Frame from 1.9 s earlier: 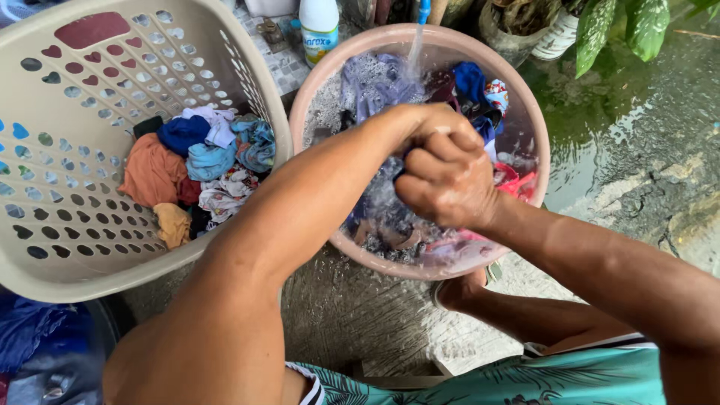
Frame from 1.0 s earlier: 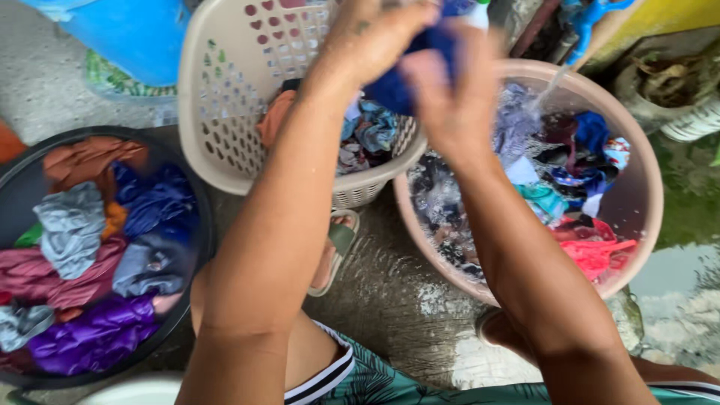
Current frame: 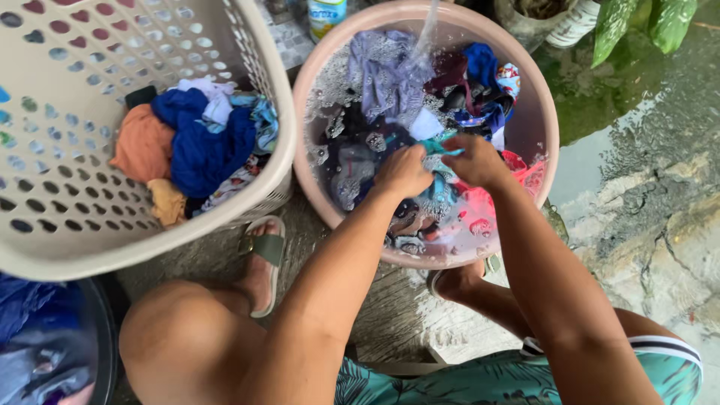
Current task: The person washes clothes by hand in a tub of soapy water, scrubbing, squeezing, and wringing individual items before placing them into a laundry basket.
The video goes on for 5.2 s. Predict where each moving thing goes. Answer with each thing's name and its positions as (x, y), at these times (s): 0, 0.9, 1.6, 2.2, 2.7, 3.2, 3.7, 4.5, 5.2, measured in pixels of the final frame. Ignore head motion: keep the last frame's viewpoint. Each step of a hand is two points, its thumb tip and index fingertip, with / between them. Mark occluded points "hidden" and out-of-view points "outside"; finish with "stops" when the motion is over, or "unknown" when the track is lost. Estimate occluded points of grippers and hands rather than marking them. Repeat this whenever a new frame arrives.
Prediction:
bright red shorts: (501, 191) (479, 182) (442, 149) (412, 190) (352, 150) stops
gray and navy garment: hidden hidden hidden hidden (457, 118) (407, 159) (426, 151) (401, 181) (434, 121)
left hand: (427, 171)/(424, 153) (405, 198)/(399, 152) (421, 175)/(403, 128) (378, 188)/(363, 168) (472, 81)/(465, 84) (404, 163)/(390, 150) (400, 136)/(407, 144) (401, 176)/(383, 161) (418, 92)/(422, 96)
right hand: (443, 160)/(445, 146) (456, 165)/(455, 172) (458, 150)/(462, 122) (420, 186)/(416, 181) (451, 142)/(442, 112) (426, 177)/(427, 158) (441, 148)/(432, 141) (408, 199)/(412, 172) (450, 120)/(456, 108)

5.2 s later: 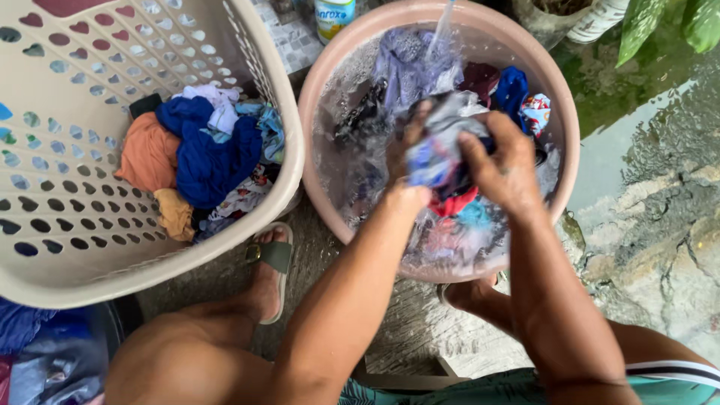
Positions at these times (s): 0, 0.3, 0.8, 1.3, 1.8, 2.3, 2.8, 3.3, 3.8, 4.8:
gray and navy garment: (448, 144) (441, 166) (403, 215) (444, 146) (414, 212) (444, 174) (435, 141) (453, 135) (380, 120) (185, 79)
left hand: (431, 113)/(435, 114) (404, 165)/(377, 154) (392, 210)/(377, 195) (444, 130)/(433, 121) (407, 230)/(407, 203) (438, 198)/(425, 170) (412, 109)/(436, 116) (455, 101)/(463, 116) (523, 120)/(517, 145) (38, 18)/(47, 24)
right hand: (466, 144)/(473, 132) (476, 149)/(492, 150) (418, 211)/(421, 200) (454, 187)/(452, 162) (427, 219)/(419, 194) (469, 153)/(460, 153) (470, 125)/(471, 110) (468, 116)/(479, 126) (434, 197)/(448, 202) (172, 148)/(140, 77)

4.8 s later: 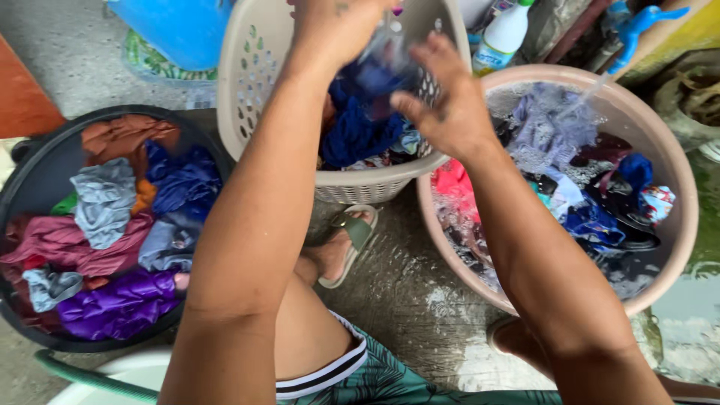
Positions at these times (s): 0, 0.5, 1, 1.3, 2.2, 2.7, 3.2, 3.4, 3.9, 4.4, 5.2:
bright red shorts: (454, 186) (454, 186) (460, 192) (468, 209) (492, 213) (493, 229) (547, 168) (572, 174) (567, 145) (571, 140) (349, 93)
gray and navy garment: (377, 70) (299, 140) stops
left hand: (392, 1)/(383, 6) (501, 148)/(501, 138) (460, 233)/(463, 205) (480, 196)/(464, 191) (502, 190)/(482, 178) (496, 191)/(477, 189) (564, 138)/(563, 138) (606, 169)/(567, 143) (603, 125)/(585, 139) (601, 126)/(585, 147) (411, 68)/(369, 4)
right hand: (411, 93)/(428, 46) (513, 146)/(510, 136) (478, 238)/(471, 214) (494, 217)/(492, 212) (505, 211)/(515, 184) (500, 207)/(492, 203) (606, 161)/(585, 157) (632, 157)/(597, 143) (601, 140)/(580, 149) (609, 139)/(587, 142) (444, 92)/(456, 56)

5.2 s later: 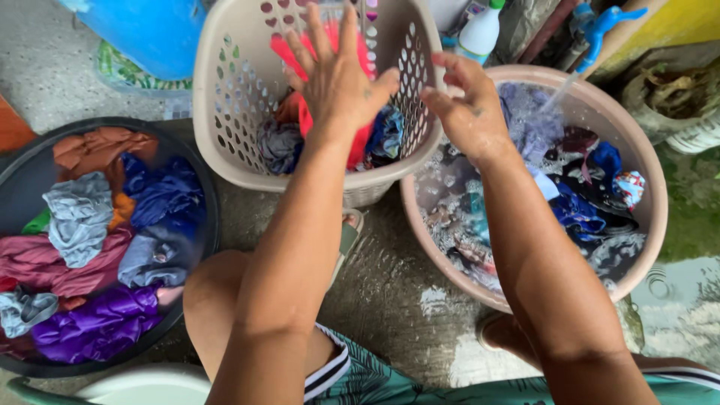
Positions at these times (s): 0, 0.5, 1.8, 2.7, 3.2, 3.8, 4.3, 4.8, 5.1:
bright red shorts: (332, 96) (319, 135) stops
dark blue garment: (605, 161) (605, 161) (605, 161) (584, 182) (565, 166) (508, 253) (538, 193) (499, 253) (493, 208)
left hand: (393, 68)/(349, 6) (499, 155)/(504, 151) (519, 203)/(517, 192) (531, 185)/(534, 165) (527, 148)/(524, 126) (498, 223)/(493, 223) (521, 171)/(522, 186) (494, 221)/(470, 216) (478, 188)/(487, 197)
right hand: (428, 91)/(437, 55) (501, 165)/(498, 162) (474, 223)/(475, 212) (621, 154)/(620, 151) (591, 186)/(603, 169) (498, 240)/(494, 231) (536, 181)/(545, 187) (461, 258)/(462, 250) (515, 205)/(510, 196)

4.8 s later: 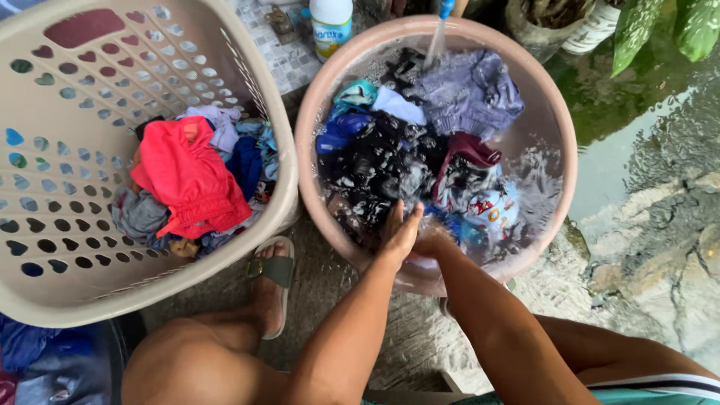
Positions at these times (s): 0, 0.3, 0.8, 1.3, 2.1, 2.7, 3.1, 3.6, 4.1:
dark blue garment: (441, 225) (414, 190) (425, 181) (425, 225) (450, 145) (469, 138) (435, 186) (491, 78) (221, 161)
left hand: (419, 204)/(397, 199) (392, 173)/(408, 175) (409, 162)/(417, 164) (414, 180)/(406, 176) (443, 106)/(456, 117) (466, 96)/(476, 113) (474, 146)/(476, 157) (385, 131)/(426, 143) (398, 152)/(403, 155)
right hand: (405, 242)/(405, 231) (428, 192)/(421, 182) (433, 188)/(438, 181) (409, 198)/(403, 190) (487, 131)/(473, 130) (452, 133)/(473, 145) (419, 193)/(442, 200) (559, 68)/(563, 61) (402, 161)/(407, 141)

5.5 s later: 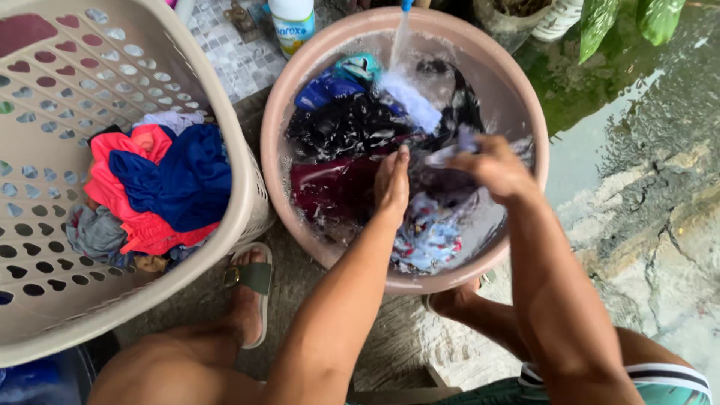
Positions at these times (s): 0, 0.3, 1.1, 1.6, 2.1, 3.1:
lavender garment: (448, 169) (479, 147) (398, 196) (391, 167) (394, 194) (437, 179)
left hand: (406, 148)/(409, 156) (433, 100)/(467, 106) (395, 212)/(384, 196) (362, 140)/(402, 138) (390, 209)/(374, 177) (431, 169)/(419, 137)
right hand: (453, 166)/(452, 160) (475, 144)/(471, 119) (400, 223)/(396, 214) (405, 166)/(414, 154) (417, 190)/(413, 179) (499, 132)/(465, 140)

